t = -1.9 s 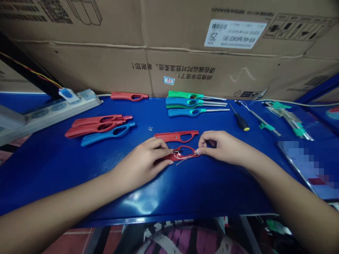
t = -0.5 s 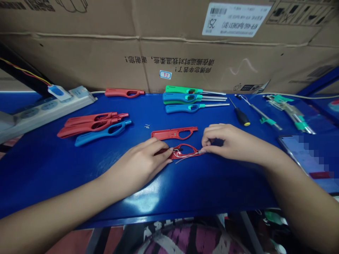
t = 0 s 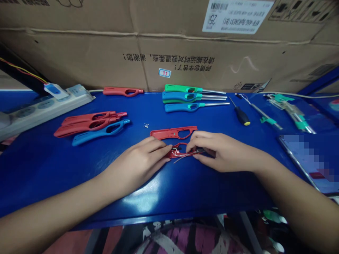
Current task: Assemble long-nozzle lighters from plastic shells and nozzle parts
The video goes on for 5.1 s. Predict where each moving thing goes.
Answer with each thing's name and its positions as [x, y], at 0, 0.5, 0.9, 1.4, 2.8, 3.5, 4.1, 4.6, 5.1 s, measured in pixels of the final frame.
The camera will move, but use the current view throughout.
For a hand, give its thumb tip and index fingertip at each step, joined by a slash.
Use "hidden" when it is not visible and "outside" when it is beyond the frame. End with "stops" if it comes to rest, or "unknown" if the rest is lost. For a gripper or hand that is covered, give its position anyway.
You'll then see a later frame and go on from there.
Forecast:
small teal plastic trigger: hidden hidden hidden hidden hidden [203, 130] [184, 149] [182, 151] [179, 151]
left hand: [170, 159]/[175, 151] [167, 161]/[180, 155] [166, 162]/[178, 156] [165, 162]/[177, 156] [163, 159]/[176, 155] [164, 159]/[177, 154] [168, 161]/[181, 157] [169, 160]/[178, 154] [168, 160]/[177, 151]
right hand: [197, 156]/[189, 156] [195, 160]/[196, 158] [196, 160]/[195, 159] [194, 151]/[189, 147] [249, 102]/[254, 102] [202, 131]/[209, 134] [194, 150]/[191, 153] [190, 153]/[189, 157] [188, 154]/[188, 156]

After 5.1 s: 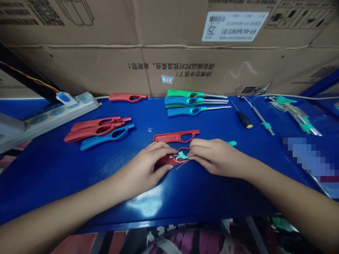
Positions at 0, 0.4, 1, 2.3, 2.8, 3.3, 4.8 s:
left hand: [172, 164]/[180, 155] [172, 165]/[179, 155] [172, 166]/[178, 157] [173, 161]/[179, 152] [172, 158]/[179, 155] [174, 174]/[186, 155] [172, 158]/[180, 151]
right hand: [191, 157]/[191, 160] [191, 158]/[191, 161] [191, 159]/[192, 161] [193, 159]/[191, 163] [192, 162]/[191, 163] [187, 160]/[191, 160] [202, 129]/[200, 130]

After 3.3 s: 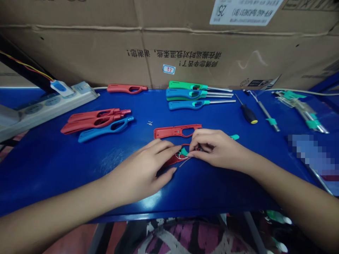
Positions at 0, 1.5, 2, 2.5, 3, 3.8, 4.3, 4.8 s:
red lighter shell half with wires and metal nozzle: [179, 154] [179, 150] [179, 152] [180, 146] [181, 148] [184, 151] [176, 151] [176, 151]
small clear gas cylinder with valve: hidden hidden hidden hidden hidden [241, 93] [181, 148] [169, 138]
left hand: [175, 168]/[188, 149] [173, 153]/[181, 146] [170, 161]/[180, 149] [170, 155]/[179, 146] [168, 157]/[177, 149] [175, 156]/[183, 138] [180, 157]/[187, 147] [171, 140]/[175, 144]
right hand: [188, 154]/[192, 154] [206, 123]/[202, 124] [198, 150]/[199, 150] [226, 105]/[219, 106] [273, 102]/[278, 98] [228, 100]/[235, 98] [185, 154]/[182, 149] [189, 158]/[185, 154]

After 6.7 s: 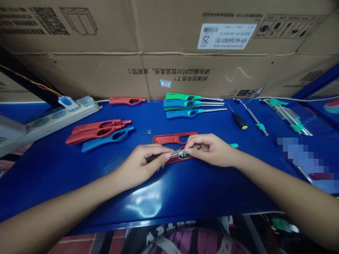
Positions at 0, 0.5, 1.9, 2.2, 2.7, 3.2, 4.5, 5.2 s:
small clear gas cylinder with valve: [174, 154] [174, 154] [175, 153] [176, 152] [176, 153] [169, 159] [165, 162] [167, 162]
left hand: [170, 156]/[178, 156] [172, 156]/[179, 156] [174, 157]/[181, 156] [175, 156]/[181, 158] [175, 157]/[181, 155] [167, 159]/[167, 161] [168, 165]/[172, 161] [168, 164]/[171, 163]
right hand: [185, 152]/[187, 154] [185, 153]/[187, 155] [184, 150]/[186, 151] [183, 149]/[186, 150] [182, 149]/[185, 151] [184, 143]/[184, 147] [191, 166]/[176, 162] [196, 168]/[179, 159]

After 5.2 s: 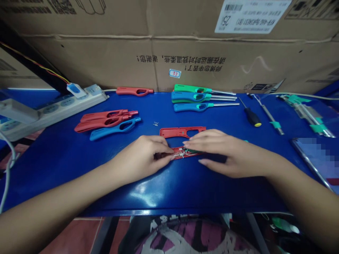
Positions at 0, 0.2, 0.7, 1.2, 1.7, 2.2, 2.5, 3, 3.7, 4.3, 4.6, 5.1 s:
left hand: [175, 157]/[178, 156] [174, 156]/[179, 150] [177, 160]/[191, 156] [177, 160]/[193, 155] [175, 161]/[193, 152] [175, 159]/[192, 152] [175, 159]/[192, 152] [175, 156]/[190, 149] [175, 156]/[191, 150] stops
right hand: [204, 163]/[187, 152] [205, 151]/[200, 151] [202, 155]/[202, 155] [204, 154]/[201, 158] [206, 157]/[199, 158] [204, 156]/[201, 158] [203, 157]/[199, 157] [205, 156]/[196, 154] [202, 158]/[191, 154] [200, 159]/[190, 152] [199, 161]/[190, 154] [203, 135]/[196, 134]

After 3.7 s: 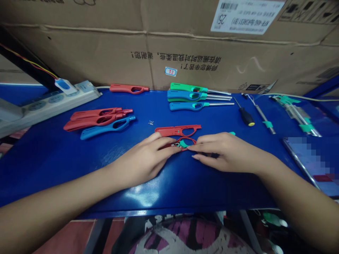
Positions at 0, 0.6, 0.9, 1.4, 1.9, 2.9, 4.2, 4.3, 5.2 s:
red lighter shell half with wires and metal nozzle: [179, 145] [179, 145] [179, 145] [180, 145] [181, 146] [177, 149] [177, 147] [177, 144] [178, 157]
red lighter shell cover half: [177, 131] [177, 131] [177, 131] [177, 131] [178, 130] [176, 140] [177, 145] [177, 141] [178, 153]
left hand: [170, 155]/[186, 149] [168, 156]/[184, 149] [169, 157]/[184, 149] [170, 155]/[185, 151] [170, 155]/[187, 151] [166, 149]/[172, 136] [170, 151]/[172, 144] [170, 149]/[170, 143] [177, 163]/[176, 154]
right hand: [196, 157]/[187, 153] [195, 158]/[185, 151] [194, 160]/[185, 153] [199, 134]/[191, 133] [200, 146]/[187, 135] [193, 141]/[185, 127] [192, 149]/[191, 146] [193, 145]/[190, 141] [190, 158]/[182, 155]

